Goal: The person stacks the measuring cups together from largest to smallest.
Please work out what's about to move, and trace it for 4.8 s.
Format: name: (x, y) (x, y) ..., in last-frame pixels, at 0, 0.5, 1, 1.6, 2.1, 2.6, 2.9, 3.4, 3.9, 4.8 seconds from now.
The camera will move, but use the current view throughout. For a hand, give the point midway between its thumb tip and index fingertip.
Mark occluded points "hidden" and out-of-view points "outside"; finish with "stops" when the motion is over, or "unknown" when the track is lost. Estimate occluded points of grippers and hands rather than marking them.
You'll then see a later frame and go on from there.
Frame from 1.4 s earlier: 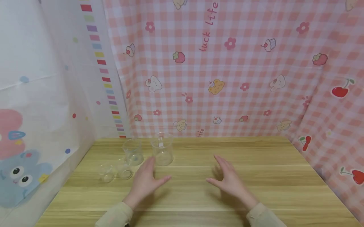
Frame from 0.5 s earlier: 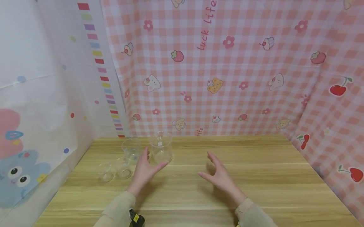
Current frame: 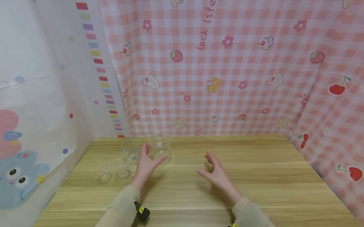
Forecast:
large clear measuring cup: (161, 149) (161, 149) (161, 149) (161, 148) (167, 151) (177, 155) (183, 157) (188, 158) stops
left hand: (157, 147) (156, 143) (158, 141) (160, 140) (166, 144) (174, 144) (178, 146) (184, 148) (186, 149) (187, 150)
right hand: (200, 158) (199, 158) (197, 157) (194, 157) (189, 155) (190, 152) (192, 151) stops

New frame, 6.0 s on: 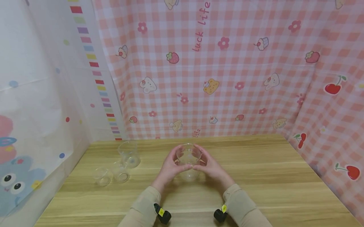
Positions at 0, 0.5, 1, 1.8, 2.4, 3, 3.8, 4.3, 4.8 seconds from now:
left hand: (187, 153) (185, 154) (182, 154) (177, 156) (173, 158) (167, 159) (157, 154) (148, 147) (141, 141)

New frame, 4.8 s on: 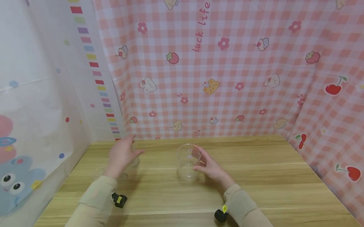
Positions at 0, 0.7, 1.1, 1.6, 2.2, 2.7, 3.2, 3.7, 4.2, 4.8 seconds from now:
left hand: (141, 142) (137, 139) (136, 144) (136, 146) (136, 147) (136, 148) (136, 149) (138, 150) (138, 146) (140, 144)

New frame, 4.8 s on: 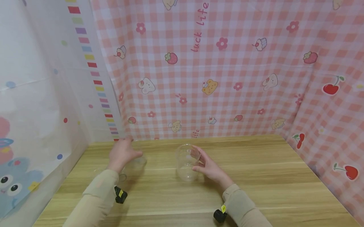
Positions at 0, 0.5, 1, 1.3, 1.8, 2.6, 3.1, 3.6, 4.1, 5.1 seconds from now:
medium clear measuring cup: (134, 156) (140, 153) (146, 154) (150, 152) (154, 147) (158, 141) (161, 137) (166, 136) (172, 135) (184, 143)
left hand: (139, 145) (144, 145) (151, 145) (154, 144) (159, 142) (161, 136) (163, 132) (167, 130) (173, 131) (186, 138)

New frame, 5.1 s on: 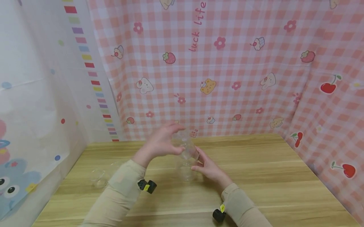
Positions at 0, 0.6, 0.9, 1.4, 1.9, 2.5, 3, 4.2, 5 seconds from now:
medium clear measuring cup: (182, 143) (184, 149) (185, 152) (186, 155) (187, 158) (187, 159) (187, 160) (187, 161) (186, 163)
left hand: (184, 138) (186, 142) (187, 144) (188, 147) (189, 150) (189, 152) stops

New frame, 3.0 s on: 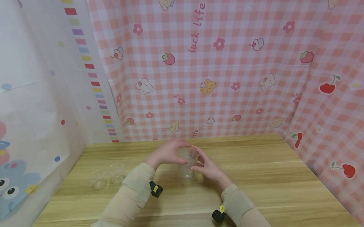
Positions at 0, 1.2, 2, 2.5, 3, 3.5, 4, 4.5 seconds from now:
left hand: (189, 152) (190, 153) (190, 153) (189, 152) (189, 151) (186, 152) (182, 153) (176, 155)

